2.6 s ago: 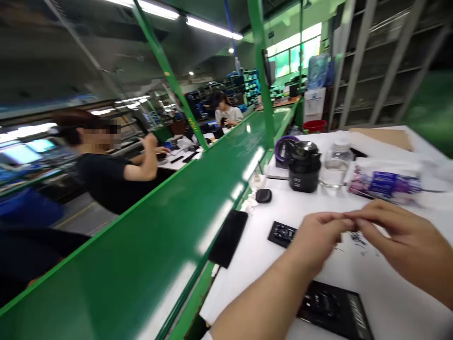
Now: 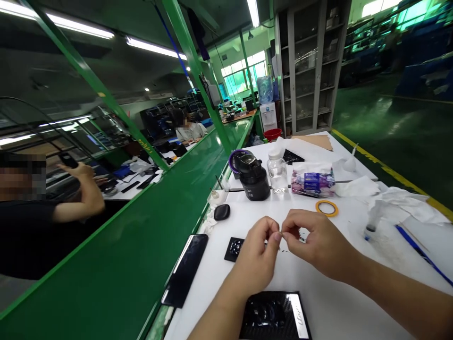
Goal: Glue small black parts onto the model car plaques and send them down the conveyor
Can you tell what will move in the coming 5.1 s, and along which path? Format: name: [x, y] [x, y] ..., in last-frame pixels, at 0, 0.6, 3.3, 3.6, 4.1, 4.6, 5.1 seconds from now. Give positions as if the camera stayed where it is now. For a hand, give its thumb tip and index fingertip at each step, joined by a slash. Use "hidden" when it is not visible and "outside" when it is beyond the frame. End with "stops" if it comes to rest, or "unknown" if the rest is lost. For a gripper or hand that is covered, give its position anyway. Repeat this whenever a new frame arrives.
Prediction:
black model car plaque: [275, 316] [275, 316] outside outside outside outside outside
small black part: [281, 233] [289, 238] outside hidden hidden hidden hidden
left hand: [279, 231]/[277, 241] [286, 241]/[285, 246] outside outside outside outside outside/[210, 333]

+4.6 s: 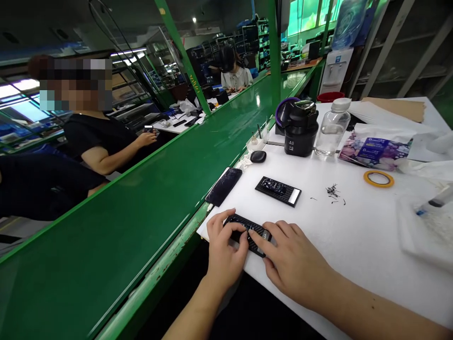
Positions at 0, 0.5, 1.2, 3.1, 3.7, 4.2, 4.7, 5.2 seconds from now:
black model car plaque: [248, 233] [247, 234] [250, 233] [241, 241] [246, 244] [247, 237] stops
left hand: [241, 231]/[244, 230] [241, 229]/[239, 218] [243, 228]/[236, 217] [239, 240]/[236, 218] [241, 235]/[236, 219] [242, 226]/[236, 216] [243, 228]/[235, 211] [244, 230]/[235, 212]

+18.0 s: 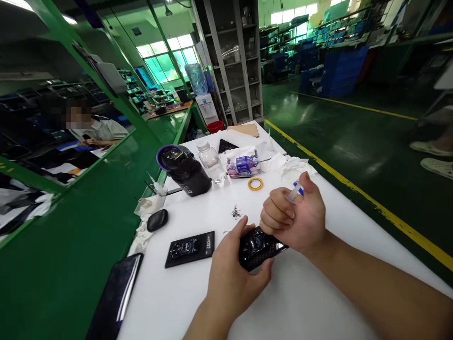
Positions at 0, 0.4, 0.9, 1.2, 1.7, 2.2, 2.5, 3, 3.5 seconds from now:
black model car plaque: [260, 246] [261, 246] [258, 247] [261, 245] [261, 241] [225, 288] [239, 281] stops
glue syringe: [293, 195] [291, 196] [285, 199] [285, 202] [298, 170] [276, 190] hidden hidden hidden
left hand: [262, 256]/[246, 217] [260, 256]/[247, 219] [260, 257]/[247, 219] [263, 258]/[247, 220] [262, 265]/[246, 220] [218, 322]/[224, 273] [232, 316]/[236, 265] [183, 308]/[187, 286] [208, 213]/[210, 207]
right hand: [301, 168]/[296, 213] [293, 173]/[291, 215] [289, 178]/[290, 217] [288, 179]/[290, 218] [294, 161]/[293, 176] [267, 176]/[270, 182] [260, 200]/[262, 186] unknown

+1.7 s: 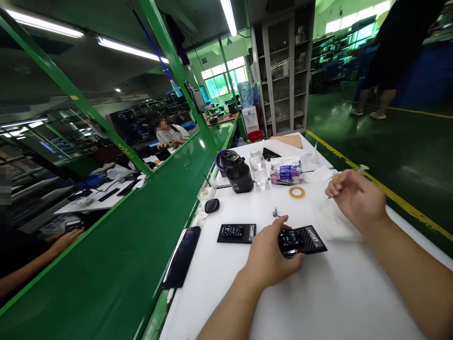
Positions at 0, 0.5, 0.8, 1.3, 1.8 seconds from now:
black model car plaque: [300, 242] [263, 271] [275, 270] stops
glue syringe: [350, 180] [321, 198] hidden hidden hidden
left hand: [302, 258]/[289, 218] [260, 289]/[267, 255] [272, 291]/[277, 251] [239, 266]/[242, 252] [258, 204]/[258, 201]
right hand: [345, 172]/[342, 186] [313, 183]/[315, 189] [308, 201]/[311, 189] unknown

